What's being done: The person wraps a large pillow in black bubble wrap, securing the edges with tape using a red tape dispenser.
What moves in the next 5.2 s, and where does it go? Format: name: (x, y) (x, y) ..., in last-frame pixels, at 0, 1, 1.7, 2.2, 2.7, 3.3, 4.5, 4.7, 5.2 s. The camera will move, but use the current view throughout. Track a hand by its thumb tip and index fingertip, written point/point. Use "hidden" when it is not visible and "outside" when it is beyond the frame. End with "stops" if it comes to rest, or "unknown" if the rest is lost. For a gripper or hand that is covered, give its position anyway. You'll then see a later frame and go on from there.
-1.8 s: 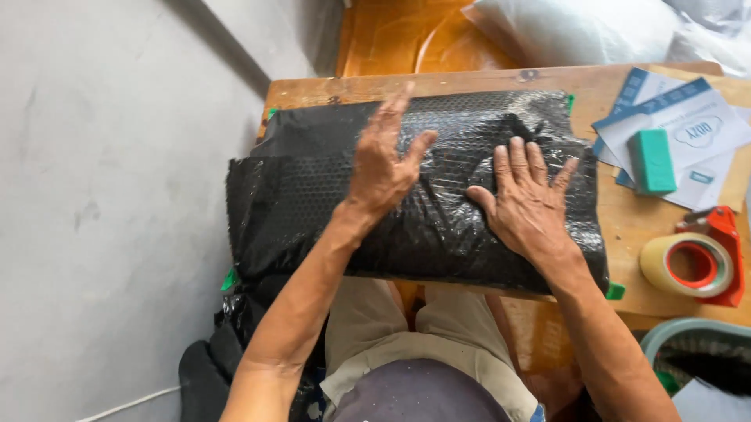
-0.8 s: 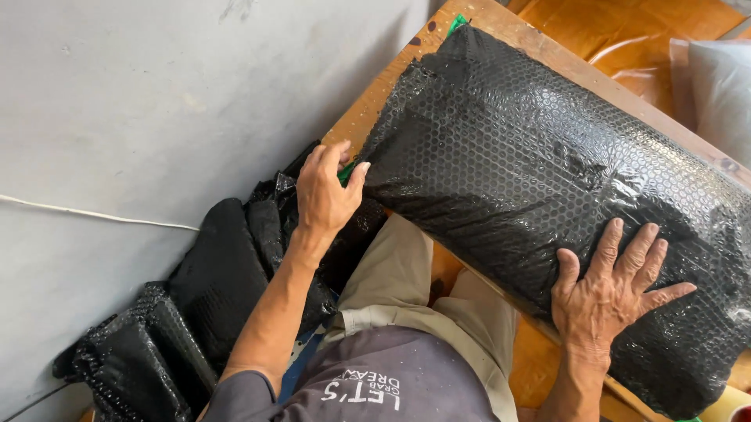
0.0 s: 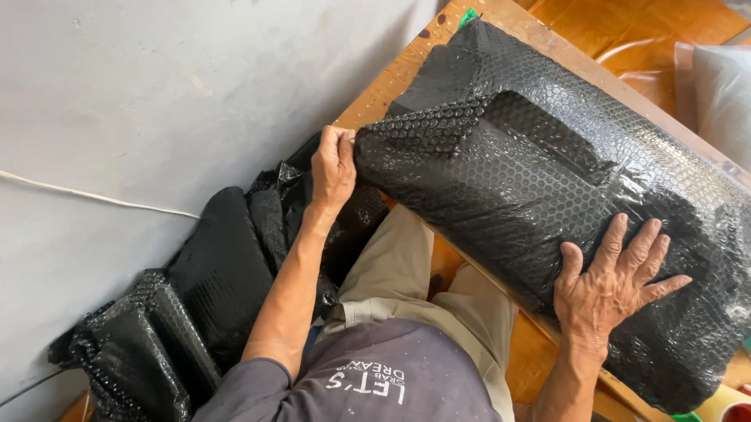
pillow wrapped in black bubble wrap: (569, 202) (563, 202) (522, 181) (561, 193) stops
red tape dispenser with tape roll: (730, 409) (730, 409) (730, 409) outside (633, 377) (579, 337) (563, 323) (586, 241) outside
left hand: (348, 134)/(348, 147) (425, 90)/(411, 79) (424, 92)/(414, 95) (482, 93)/(453, 84) (607, 309)/(628, 318) (542, 290)/(546, 275) (548, 298)/(576, 258) (683, 310)/(722, 281) (707, 299)/(734, 233)
right hand: (567, 243)/(623, 214) (570, 240)/(623, 215) outside outside (660, 415)/(686, 395) (590, 345)/(620, 330) (588, 340)/(565, 291) (642, 296)/(653, 283) outside

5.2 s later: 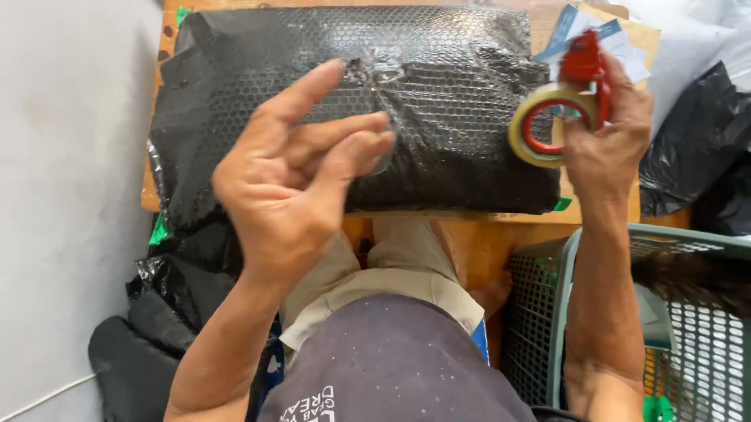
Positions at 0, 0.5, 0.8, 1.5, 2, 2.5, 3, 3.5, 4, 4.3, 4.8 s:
pillow wrapped in black bubble wrap: (358, 111) (358, 111) (358, 111) (358, 111) (358, 111) (349, 102) (352, 97) (359, 102) (354, 108) (371, 107) (374, 106)
red tape dispenser with tape roll: (566, 111) (612, 170) (590, 171) (590, 171) (590, 171) (590, 171) (590, 171) (590, 171) (590, 171) hidden hidden
piece of clear tape: (378, 155) (345, 167) (329, 166) (170, 119) (232, 35) (261, 43) (253, 44) (261, 46) (252, 47) stops
left hand: (376, 137)/(337, 73) (302, 162)/(298, 132) (282, 168)/(277, 141) (158, 145)/(72, 97) (112, 218)/(93, 227) (168, 224)/(132, 226) (145, 219)/(157, 222) (143, 201)/(144, 216) (58, 170)/(125, 172) (175, 128)/(152, 142) (163, 101)/(162, 94)
right hand: (581, 122)/(606, 48) (604, 174)/(646, 175) (462, 134)/(452, 124) (204, 96)/(211, 102) (244, 12)/(255, 12) (267, 24)/(278, 29) (263, 29)/(277, 32) (269, 29)/(284, 35) (267, 34)/(275, 36) stops

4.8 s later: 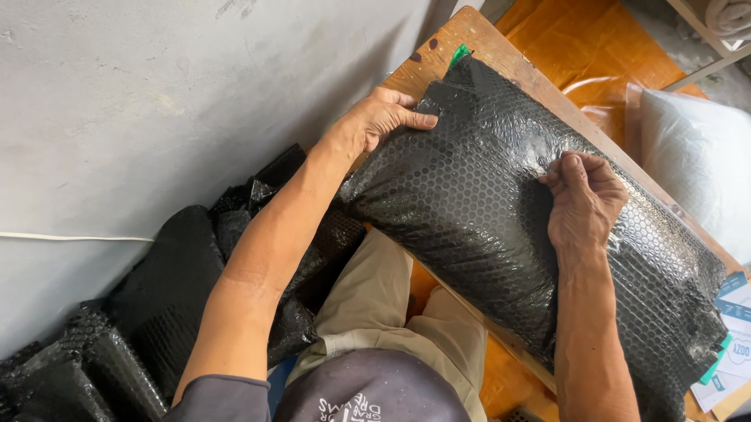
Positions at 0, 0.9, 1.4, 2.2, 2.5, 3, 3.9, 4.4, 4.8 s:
pillow wrapped in black bubble wrap: (546, 232) (543, 224) (547, 219) stops
piece of clear tape: (537, 150) (455, 111) (427, 111) (417, 115) (422, 126) (422, 124) (421, 117) (405, 120) (410, 124)
left hand: (436, 124)/(413, 100) (427, 108)/(412, 112) (425, 107)/(414, 104) (423, 112)/(415, 111) stops
right hand: (565, 157)/(568, 161) (470, 99)/(475, 99) (428, 101)/(432, 96) (417, 91)/(426, 87) (427, 111)/(434, 101) (428, 115)/(436, 100) (405, 130)/(436, 103) (366, 192)/(396, 134) (397, 155)/(412, 127)

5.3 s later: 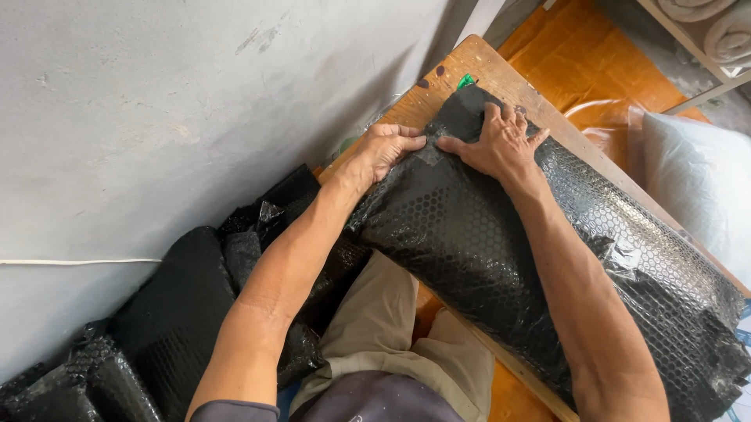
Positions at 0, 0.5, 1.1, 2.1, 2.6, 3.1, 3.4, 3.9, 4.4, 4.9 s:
pillow wrapped in black bubble wrap: (561, 249) (564, 244) (563, 251) (589, 274) (584, 272) (672, 237) (663, 257) (633, 284) (639, 292) (635, 291)
left hand: (427, 139)/(417, 132) (454, 134)/(429, 135) (417, 140)/(411, 132) (475, 171)/(420, 145) (440, 243)/(404, 221) (579, 337)/(541, 343) (575, 347)/(557, 347) (550, 335)/(532, 312) (558, 337)/(534, 321) (553, 341)/(526, 314)
right hand: (433, 137)/(487, 104) (461, 124)/(482, 110) (450, 122)/(483, 108) (711, 324)/(747, 325) (643, 314)/(706, 304) (586, 284)/(638, 252) (602, 285)/(656, 253) outside (576, 371)/(580, 360) outside

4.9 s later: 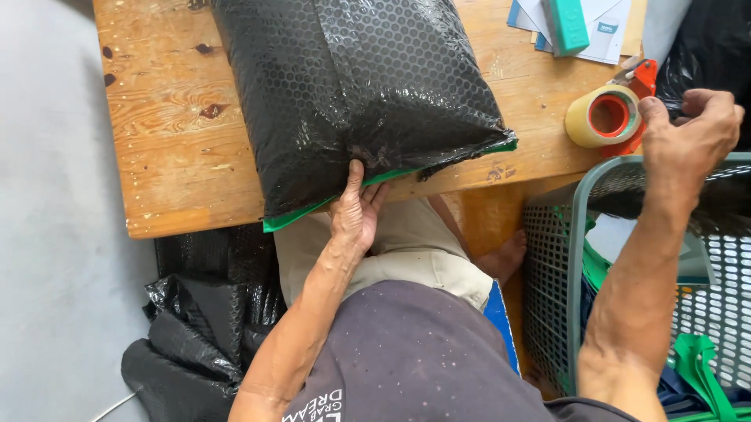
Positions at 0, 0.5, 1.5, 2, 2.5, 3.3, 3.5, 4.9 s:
pillow wrapped in black bubble wrap: (354, 59) (350, 93) stops
red tape dispenser with tape roll: (614, 113) (599, 136) (380, 247) (373, 264) stops
left hand: (357, 165)/(355, 158) (393, 192)/(431, 196) (345, 225)/(326, 203) (284, 227)/(254, 202) (274, 230)/(243, 206) (274, 230)/(241, 207) (270, 227)/(239, 202) (272, 232)/(234, 207)
right hand: (646, 96)/(688, 96) (620, 162)/(643, 114) (404, 250)/(370, 235) (409, 268)/(363, 254) (393, 269)/(359, 256) stops

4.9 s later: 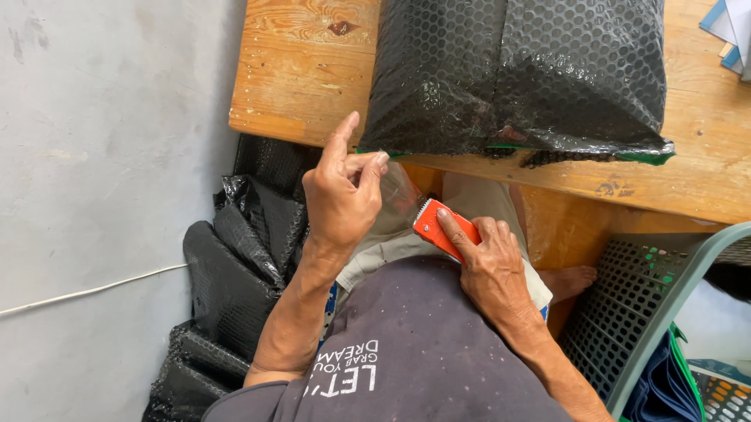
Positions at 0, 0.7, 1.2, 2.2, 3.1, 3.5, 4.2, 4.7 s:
pillow wrapped in black bubble wrap: (516, 53) (516, 53) (516, 53) (516, 53) (516, 53) (516, 53) (516, 53) (522, 18)
red tape dispenser with tape roll: (446, 229) (450, 219) (441, 227) (440, 218) outside stops
piece of clear tape: (401, 184) (405, 179) (403, 186) hidden (495, 174) (503, 177) (573, 261) (565, 193)
left hand: (380, 154)/(356, 116) (381, 137)/(359, 96) (391, 154)/(372, 111) (623, 258)/(653, 212) (428, 155)/(445, 134) (429, 158)/(456, 144) (418, 154)/(419, 148) (466, 137)/(445, 141)
right hand: (466, 244)/(443, 216) (462, 233)/(445, 205) (460, 238)/(433, 213) (466, 251)/(450, 220) outside (485, 197)/(513, 186) (612, 258)/(606, 260) (565, 204)/(562, 193)

